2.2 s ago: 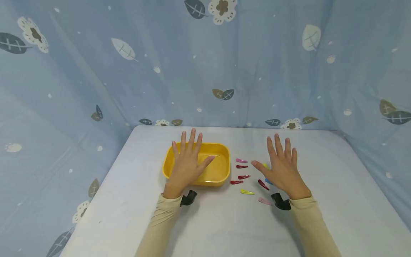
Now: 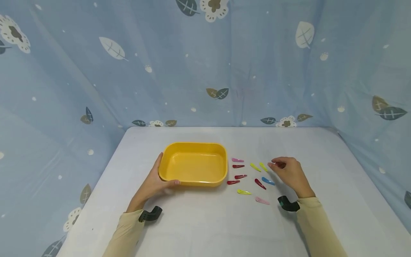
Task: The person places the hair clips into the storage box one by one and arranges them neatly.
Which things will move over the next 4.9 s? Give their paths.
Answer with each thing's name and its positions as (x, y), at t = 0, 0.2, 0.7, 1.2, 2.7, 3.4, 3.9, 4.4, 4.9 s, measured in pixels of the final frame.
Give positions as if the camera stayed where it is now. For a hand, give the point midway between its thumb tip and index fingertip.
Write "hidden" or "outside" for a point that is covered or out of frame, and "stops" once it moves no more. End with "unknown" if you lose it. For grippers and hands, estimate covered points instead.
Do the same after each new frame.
yellow hair clip: (264, 167) (264, 167) (264, 167) (263, 166) (263, 166) (261, 164) (255, 160) (240, 155) (220, 147)
right hand: (270, 164) (270, 167) (269, 174) (268, 175) (269, 169) (267, 166) (261, 160) (246, 155) (226, 146)

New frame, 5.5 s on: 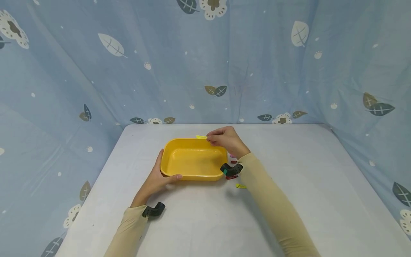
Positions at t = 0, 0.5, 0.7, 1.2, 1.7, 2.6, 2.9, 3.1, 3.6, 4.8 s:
yellow hair clip: (202, 137) (192, 139) (189, 139) (183, 145) (179, 151) (178, 153) (178, 154) stops
right hand: (206, 138) (196, 139) (193, 140) (187, 146) (182, 151) (181, 152) (181, 153) (181, 153) (182, 154) (183, 150)

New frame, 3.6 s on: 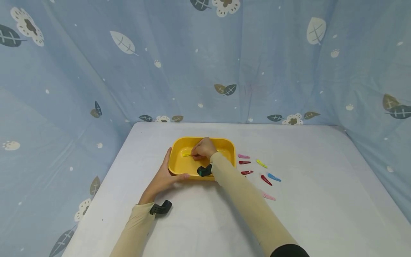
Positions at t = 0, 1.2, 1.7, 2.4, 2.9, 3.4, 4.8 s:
right hand: (190, 153) (191, 149) (201, 141) (241, 141) (265, 151) (268, 158) (267, 170)

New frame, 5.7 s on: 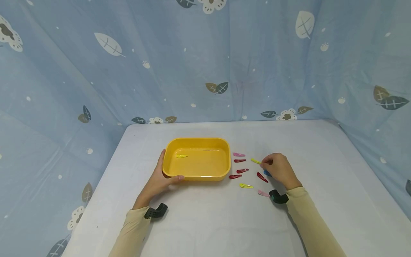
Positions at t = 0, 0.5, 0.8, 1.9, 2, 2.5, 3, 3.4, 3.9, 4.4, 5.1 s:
yellow hair clip: (256, 161) (255, 161) (254, 159) (240, 149) (238, 148) (229, 143) (219, 140) (210, 138) (201, 139) (192, 142) (187, 147)
right hand: (261, 167) (261, 165) (260, 164) (245, 152) (244, 150) (235, 146) (224, 142) (214, 140) (205, 141) (196, 144) (190, 148)

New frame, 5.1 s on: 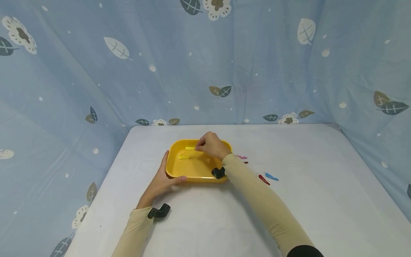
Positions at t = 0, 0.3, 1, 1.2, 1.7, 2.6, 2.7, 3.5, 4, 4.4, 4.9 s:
yellow hair clip: (191, 148) (191, 149) (195, 154) (195, 155) (196, 157) stops
right hand: (193, 150) (194, 151) (198, 156) (199, 156) (199, 158) (200, 159) (200, 159) (204, 146) (223, 139) (237, 139) (247, 148)

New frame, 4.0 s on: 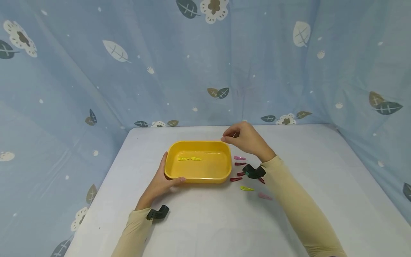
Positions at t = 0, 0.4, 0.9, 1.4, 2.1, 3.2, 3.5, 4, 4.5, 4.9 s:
dark red hair clip: (241, 174) (241, 174) (241, 174) (241, 174) (241, 174) (243, 174) (242, 174) (241, 172) (242, 170) (244, 166)
right hand: (221, 140) (234, 140) (245, 149) (247, 155) (247, 166) (247, 176) (246, 176) (246, 176) (247, 173) (250, 170)

